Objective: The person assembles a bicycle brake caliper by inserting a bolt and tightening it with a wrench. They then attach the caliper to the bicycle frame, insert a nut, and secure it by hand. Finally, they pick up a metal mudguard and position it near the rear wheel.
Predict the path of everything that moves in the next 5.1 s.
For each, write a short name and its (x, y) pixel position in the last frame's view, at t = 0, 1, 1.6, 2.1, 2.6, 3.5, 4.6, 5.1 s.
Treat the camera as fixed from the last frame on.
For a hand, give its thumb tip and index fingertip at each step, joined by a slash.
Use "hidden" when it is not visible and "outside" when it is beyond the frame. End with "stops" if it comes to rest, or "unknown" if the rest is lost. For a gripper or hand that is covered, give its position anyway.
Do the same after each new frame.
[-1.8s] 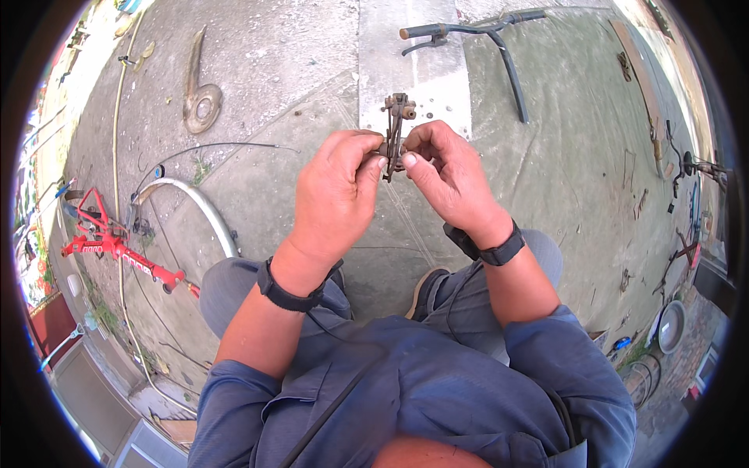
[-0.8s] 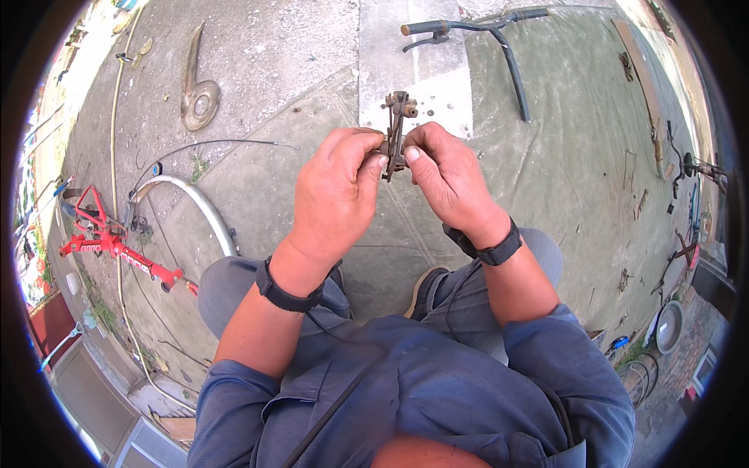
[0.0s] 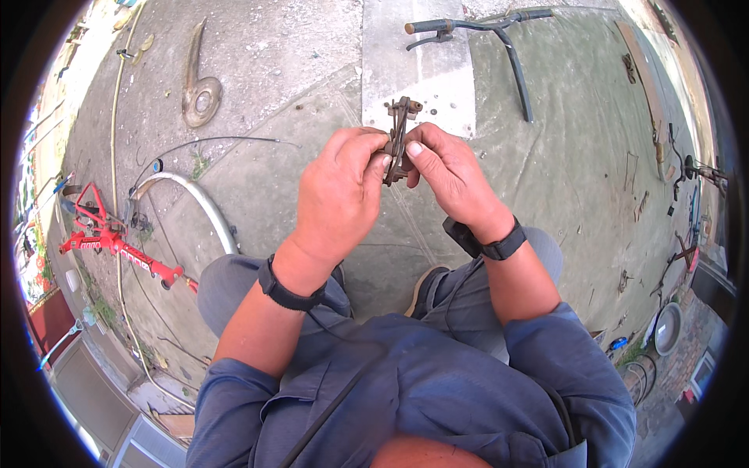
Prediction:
rusty bicycle brake caliper: (398, 140) (399, 140) (391, 145) (386, 159) (387, 183) (402, 144) stops
left hand: (382, 160)/(381, 143) (380, 173)/(380, 158) (377, 168)/(380, 141) (363, 173)/(372, 149) (362, 188)/(378, 167) (390, 154)/(400, 165) (385, 148)/(396, 162) (382, 148)/(396, 161)
right hand: (408, 149)/(404, 158) (396, 170)/(385, 164) (393, 155)/(379, 161) (421, 170)/(425, 143) (394, 200)/(374, 146) (406, 157)/(397, 121) stops

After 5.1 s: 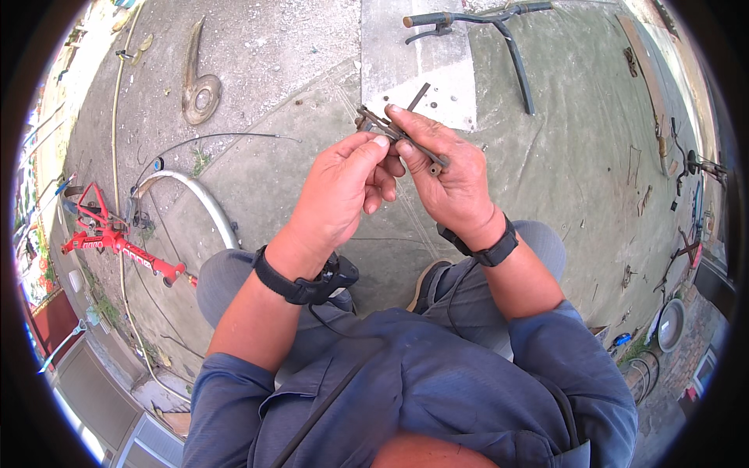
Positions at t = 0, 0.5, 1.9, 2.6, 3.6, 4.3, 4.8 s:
rusty bicycle brake caliper: (400, 136) (401, 136) (431, 113) (536, 135) (661, 197) hidden hidden
small silver open-end wrench: (369, 200) (369, 200) (369, 200) (362, 197) (443, 280) hidden hidden
left hand: (380, 138)/(395, 152) (387, 147)/(390, 151) (372, 134)/(371, 141) (344, 199)/(349, 193) (441, 313)/(441, 291) unknown
right hand: (406, 146)/(396, 114) (402, 147)/(397, 112) (436, 122)/(435, 92) (559, 141)/(535, 118) (688, 215)/(654, 165) unknown

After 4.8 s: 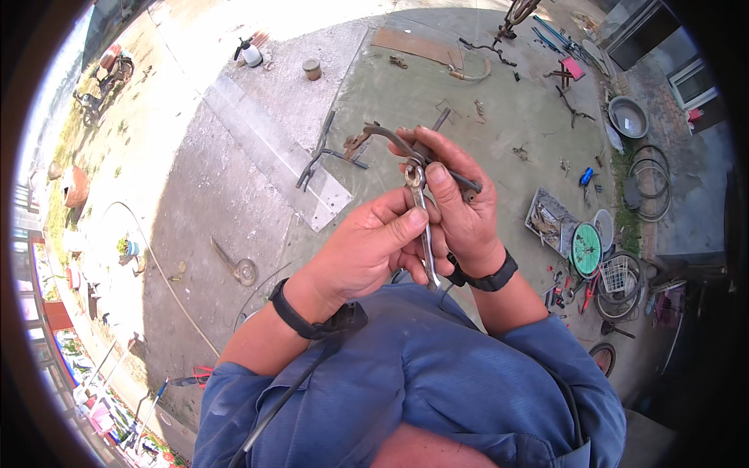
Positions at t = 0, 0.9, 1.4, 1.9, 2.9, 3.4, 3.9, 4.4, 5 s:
rusty bicycle brake caliper: (415, 156) (428, 162) (427, 161) (419, 166) (413, 186) (418, 176) (409, 174) (395, 160) (382, 152)
small silver open-end wrench: (424, 227) (434, 247) (436, 251) (428, 251) (386, 207) (407, 245) (413, 236) (400, 221) (373, 182)
left hand: (417, 208)/(438, 213) (432, 233)/(445, 241) (430, 232)/(449, 238) (425, 231)/(442, 237) (384, 221)/(381, 208) (410, 242)/(416, 236) (411, 224)/(425, 221) (401, 207)/(417, 202) (375, 195)/(381, 195)
right hand: (433, 170)/(419, 132) (448, 190)/(439, 137) (445, 187)/(437, 133) (438, 194)/(427, 141) (424, 203)/(408, 158) (440, 193)/(422, 140) (427, 192)/(412, 139) (412, 172)/(395, 130) (401, 167)/(384, 126)

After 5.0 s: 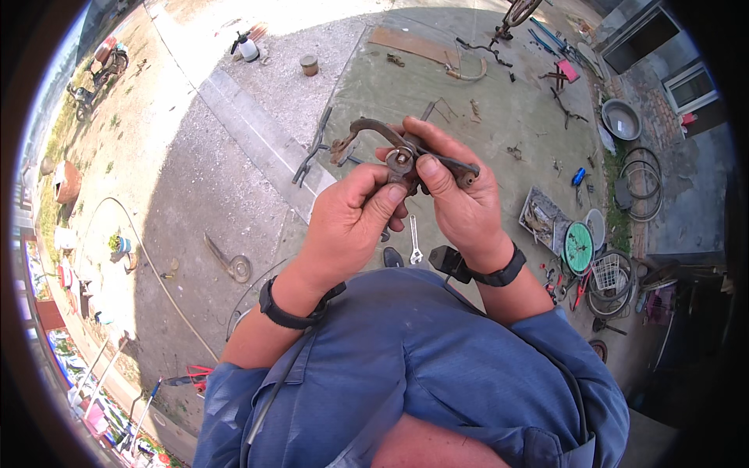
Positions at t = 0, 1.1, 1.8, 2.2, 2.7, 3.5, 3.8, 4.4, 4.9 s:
rusty bicycle brake caliper: (407, 146) (395, 174) (412, 153) (413, 157) (410, 164) (399, 179) (393, 184) (383, 186) (385, 186)
small silver open-end wrench: (396, 175) (377, 188) (413, 213) (409, 211) (389, 184) (382, 187) (370, 198) (352, 206) (323, 195)
left hand: (398, 188)/(402, 189) (361, 198)/(357, 187) (415, 198)/(425, 205) (413, 198)/(423, 200) (387, 198)/(384, 193) (353, 198)/(356, 195) (365, 210)/(357, 205) (353, 217)/(341, 215) (341, 203)/(346, 192)
right hand: (428, 161)/(408, 121) (411, 186)/(392, 162) (427, 169)/(410, 129) (427, 171)/(410, 134) (420, 176)/(403, 144) (409, 187)/(390, 166) (399, 187)/(386, 167) (390, 189)/(388, 182) (407, 175)/(394, 175)

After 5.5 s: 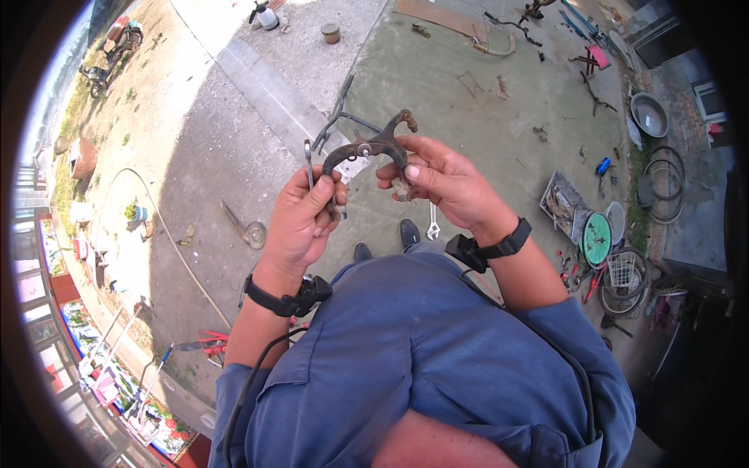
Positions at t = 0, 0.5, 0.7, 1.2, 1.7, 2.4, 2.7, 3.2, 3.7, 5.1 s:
rusty bicycle brake caliper: (373, 149) (366, 151) (365, 152) (363, 150) (361, 176) (348, 196) (348, 196) (361, 189) (361, 164) (370, 172)
small silver open-end wrench: (310, 171) (306, 173) (307, 174) (306, 174) (317, 180) (311, 175) (317, 172) (318, 181) (316, 190) (320, 205)
left hand: (323, 177)/(333, 175) (317, 176)/(330, 176) (317, 176)/(330, 177) (314, 179)/(328, 180) (333, 186)/(344, 176) (327, 184)/(336, 164) (337, 188)/(341, 162) (339, 192)/(343, 179) (344, 199)/(346, 189) (350, 215)/(348, 204)
right hand: (413, 167)/(391, 148) (418, 164)/(386, 157) (418, 165)/(385, 160) (410, 174)/(385, 149) (399, 217)/(380, 170) (387, 237)/(358, 190) (384, 236)/(358, 188) (397, 216)/(380, 176) (407, 186)/(409, 162) (409, 168)/(405, 160)

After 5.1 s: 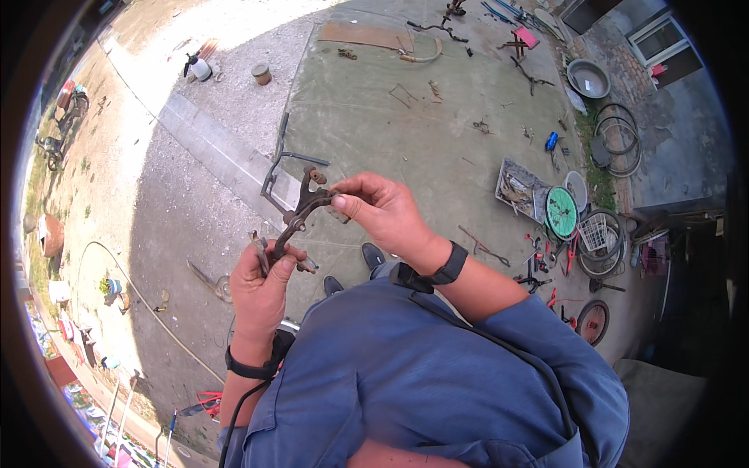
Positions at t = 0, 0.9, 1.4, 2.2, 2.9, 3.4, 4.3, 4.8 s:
rusty bicycle brake caliper: (300, 213) (304, 215) (306, 221) (304, 222) (302, 221) (303, 225) (306, 229) (311, 233)
left hand: (290, 258)/(287, 248) (270, 246)/(273, 232) (271, 247)/(276, 233) (270, 247)/(274, 234) (268, 248)/(273, 235) (273, 251)/(273, 238) (274, 250)/(280, 239) (277, 250)/(284, 239)
right hand: (336, 200)/(332, 193) (346, 215)/(339, 207) (337, 214)/(317, 194) (345, 199)/(333, 198) (347, 195)/(335, 194) (345, 200)/(344, 191) (346, 205)/(331, 189) (342, 223)/(322, 232)

